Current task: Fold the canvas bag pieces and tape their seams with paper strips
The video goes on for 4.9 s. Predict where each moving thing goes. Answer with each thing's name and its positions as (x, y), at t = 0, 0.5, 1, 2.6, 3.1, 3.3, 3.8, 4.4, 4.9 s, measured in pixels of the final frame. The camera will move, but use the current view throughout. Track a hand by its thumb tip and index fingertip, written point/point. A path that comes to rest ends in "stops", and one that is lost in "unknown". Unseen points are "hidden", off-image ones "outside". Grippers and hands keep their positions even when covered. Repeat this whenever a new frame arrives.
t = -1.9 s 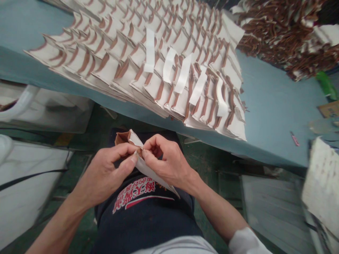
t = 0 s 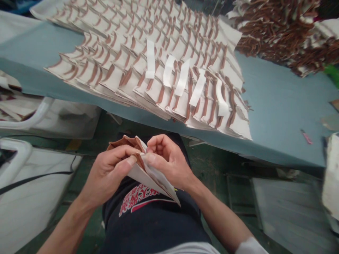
cream canvas bag piece with brown lining: (142, 168) (139, 162) (141, 159) hidden hidden hidden (132, 159) (147, 184) (136, 171)
white paper strip: (150, 59) (150, 59) (150, 59) (155, 77) (144, 48) (123, 20) (141, 137) (146, 159) (136, 140)
left hand: (138, 156)/(141, 165) (143, 163)/(144, 169) (146, 155)/(144, 160) unknown
right hand: (138, 160)/(148, 148) (143, 164)/(150, 165) (147, 164)/(148, 159) (145, 58)/(151, 55) (137, 24)/(141, 34) (123, 13)/(139, 37) (136, 141)/(154, 137) (151, 154)/(149, 153) (144, 144)/(146, 135)

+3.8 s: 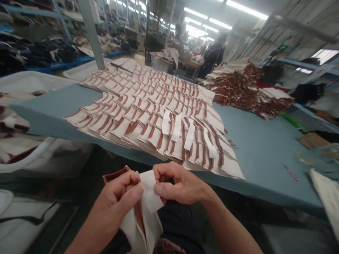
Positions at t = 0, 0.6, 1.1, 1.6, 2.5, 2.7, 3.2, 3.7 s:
cream canvas bag piece with brown lining: (139, 215) (155, 250) (144, 232) (145, 228) (152, 210) (150, 215) (144, 214) (145, 204)
white paper strip: (150, 192) (156, 217) (146, 194) (141, 195) (157, 181) (156, 188) (155, 215) (163, 200)
left hand: (150, 187)/(143, 190) (151, 202)/(138, 217) (138, 197)/(137, 206) (139, 195)/(140, 202) (142, 195)/(136, 194) (140, 204)/(131, 211) (141, 207)/(143, 211) (143, 196)/(148, 203)
right hand: (146, 197)/(160, 190) (165, 216)/(156, 209) (152, 199)/(154, 189) (149, 199)/(144, 196) (154, 182)/(150, 189) (149, 191)/(150, 195) (151, 214)/(157, 224) (157, 192)/(160, 204)

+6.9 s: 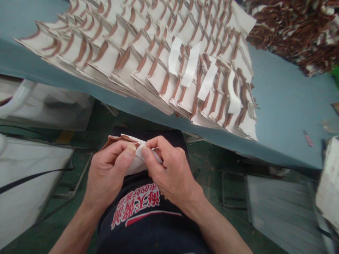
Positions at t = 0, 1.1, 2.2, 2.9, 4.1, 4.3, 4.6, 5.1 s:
cream canvas bag piece with brown lining: (132, 159) (129, 161) (154, 184) (153, 186) (153, 179) stops
white paper strip: (141, 151) (129, 168) (141, 187) (138, 187) (136, 174) (135, 177) (131, 175) (141, 179)
left hand: (134, 146)/(139, 155) (115, 158)/(118, 166) (140, 166)/(134, 175) (134, 163)/(132, 175) (143, 153)/(135, 163) (144, 154)/(134, 164) (145, 155)/(131, 165) (139, 161)/(136, 166)
right hand: (141, 149)/(142, 155) (133, 170)/(142, 177) (138, 171)/(148, 163) (150, 172)/(147, 167) (146, 148)/(146, 152) (148, 148)/(145, 154) (149, 153)/(148, 156) (149, 151)/(143, 156)

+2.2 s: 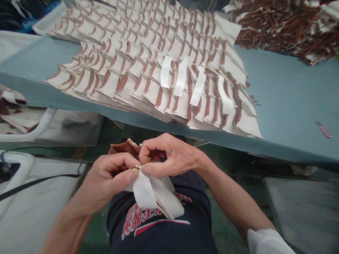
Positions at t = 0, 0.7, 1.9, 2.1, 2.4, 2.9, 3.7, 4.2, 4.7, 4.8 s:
cream canvas bag piece with brown lining: (155, 187) (154, 189) (155, 183) (155, 184) (153, 184) (155, 184) (148, 191) (146, 204) stops
white paper strip: (143, 190) (140, 191) (139, 180) (138, 182) (135, 181) (143, 184) (139, 196) (133, 214) (142, 220) (143, 221)
left hand: (141, 172)/(137, 180) (136, 169)/(135, 180) (144, 160)/(138, 170) (145, 160)/(137, 171) (145, 161)/(135, 172) (141, 168)/(139, 172) (128, 170)/(143, 178) unknown
right hand: (138, 175)/(148, 168) (150, 176)/(147, 172) (146, 155)/(147, 159) (147, 155)/(146, 161) (148, 159)/(148, 162) (148, 158)/(145, 163) (134, 163)/(158, 171) (126, 181)/(145, 188) (141, 216)/(155, 196) (144, 207)/(154, 196)

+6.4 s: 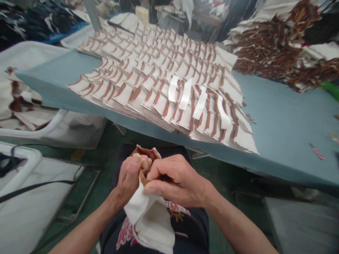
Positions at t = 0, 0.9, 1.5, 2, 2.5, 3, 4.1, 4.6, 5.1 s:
cream canvas bag piece with brown lining: (151, 215) (159, 194) (163, 198) (139, 166) (138, 162) (136, 175) (142, 191) (146, 202) (165, 180)
white paper strip: (137, 205) (153, 196) (146, 195) (137, 163) (138, 161) (136, 167) hidden hidden hidden
right hand: (131, 199)/(155, 192) (155, 175)/(156, 163) (148, 167)/(145, 167) (142, 163)/(145, 164) (144, 162)/(146, 168) (137, 172)/(150, 181) (157, 153)/(135, 163) (162, 154)/(161, 164) (192, 179)/(203, 182)

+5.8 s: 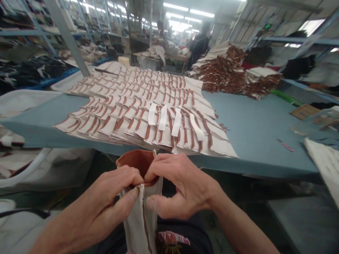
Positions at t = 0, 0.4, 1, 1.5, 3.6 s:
cream canvas bag piece with brown lining: (140, 206) (143, 212) (142, 218) (142, 225) (125, 223)
left hand: (138, 185)/(137, 202) (133, 187)/(125, 206) (134, 186)/(130, 206) (134, 194)/(129, 203) (118, 198)/(114, 213)
right hand: (146, 203)/(149, 192) (131, 208)/(150, 194) (138, 195)/(148, 193) (134, 203)/(150, 193) (123, 192)/(127, 195)

